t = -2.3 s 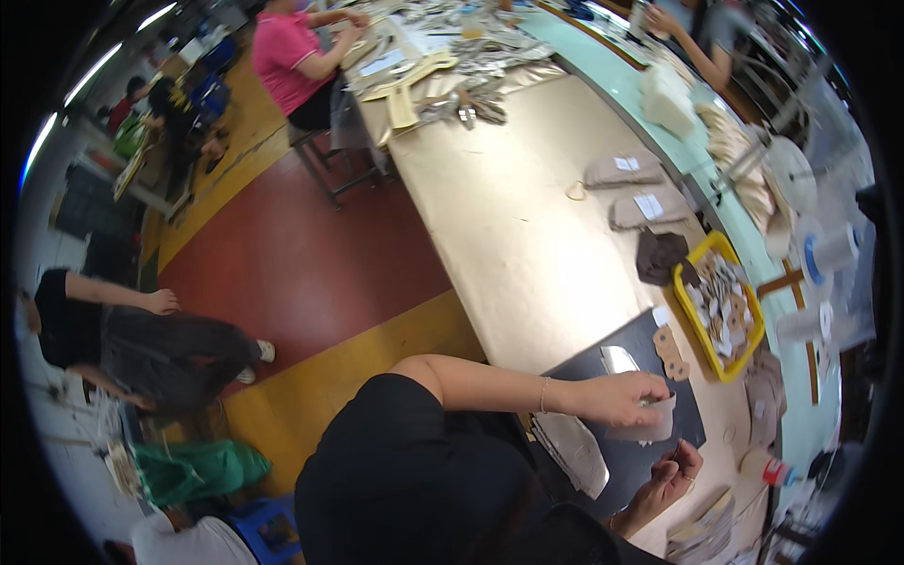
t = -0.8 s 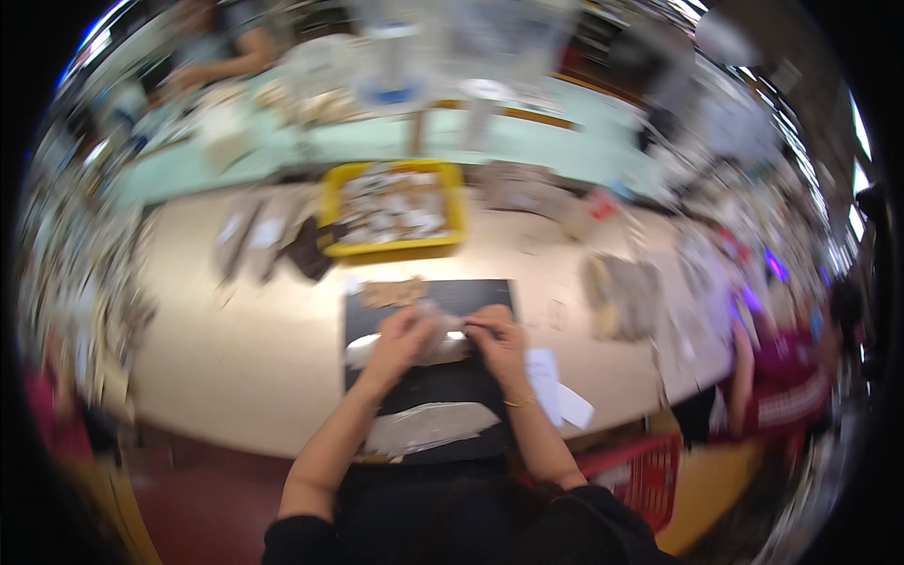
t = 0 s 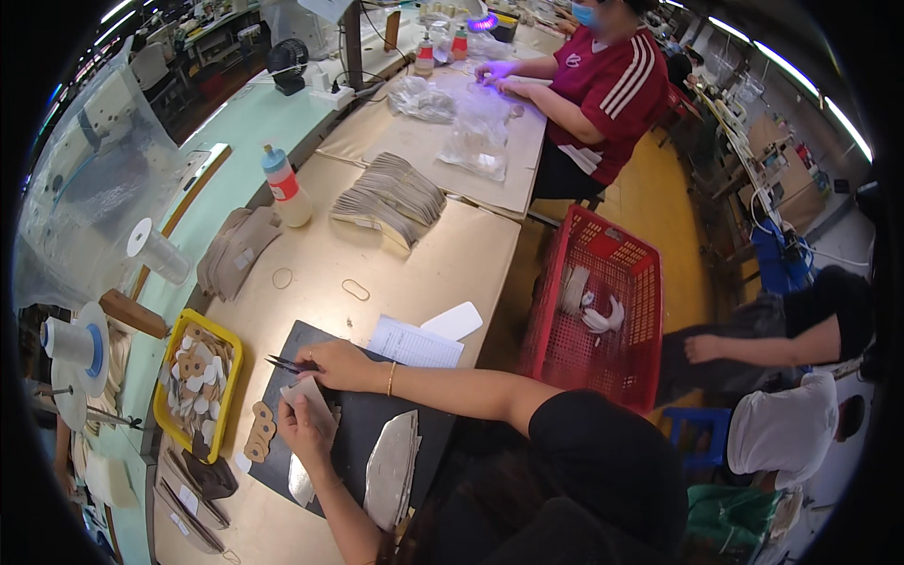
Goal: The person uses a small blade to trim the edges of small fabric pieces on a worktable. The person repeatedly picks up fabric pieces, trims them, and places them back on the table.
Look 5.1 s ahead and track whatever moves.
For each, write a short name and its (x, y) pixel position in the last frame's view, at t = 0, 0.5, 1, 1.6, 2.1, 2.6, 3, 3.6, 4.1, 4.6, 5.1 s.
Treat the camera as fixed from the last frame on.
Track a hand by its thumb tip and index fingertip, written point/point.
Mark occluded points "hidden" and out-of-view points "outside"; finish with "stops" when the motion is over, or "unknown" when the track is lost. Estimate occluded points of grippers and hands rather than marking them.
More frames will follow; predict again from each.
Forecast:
small black thread snips: (290, 364) (290, 369) (308, 370) stops

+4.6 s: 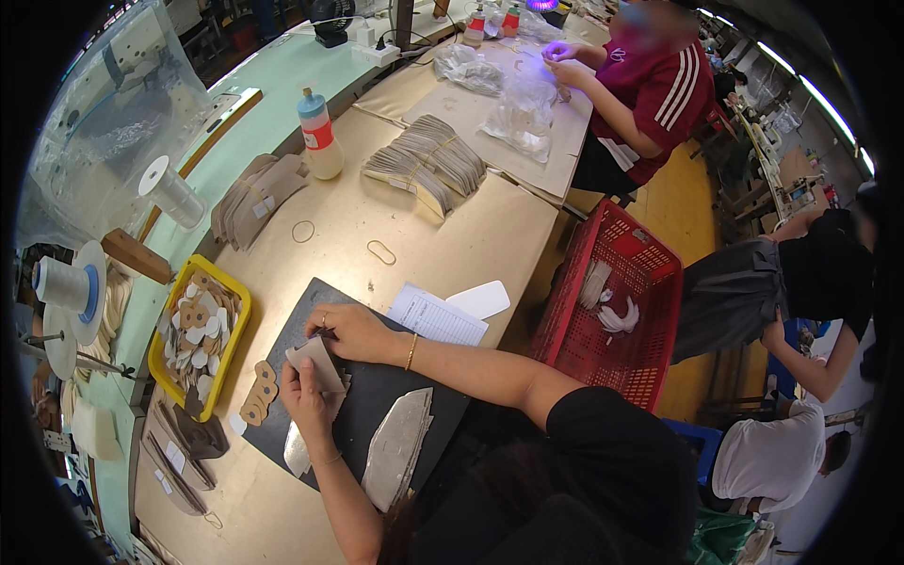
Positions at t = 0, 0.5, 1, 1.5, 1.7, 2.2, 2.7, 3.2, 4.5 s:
beige fabric piece: (318, 366) (318, 365) (318, 365) (318, 366) (316, 365) (331, 361) (335, 348) stops
small black thread snips: (325, 332) (325, 332) (325, 332) (325, 332) (325, 333) (336, 327) (346, 316) stops
left hand: (303, 359)/(310, 352) (303, 358)/(310, 351) (304, 358)/(309, 352) (302, 359)/(308, 349) (301, 359)/(307, 349) (319, 356)/(319, 348) (325, 346)/(329, 345) stops

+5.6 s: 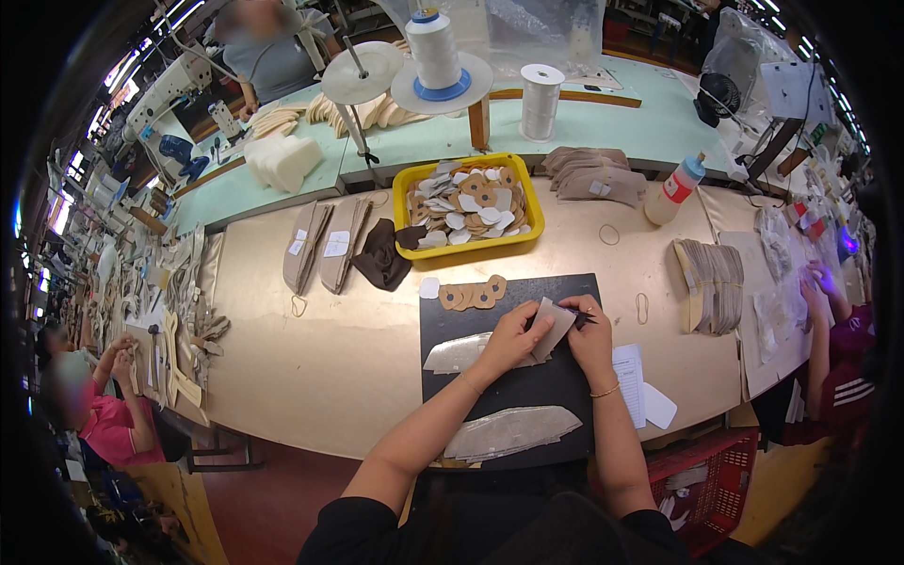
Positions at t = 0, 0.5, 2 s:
small black thread snips: (582, 318) (585, 310) (599, 311)
right hand: (565, 316)/(565, 305) (567, 315)/(567, 310) (583, 301)/(587, 301)

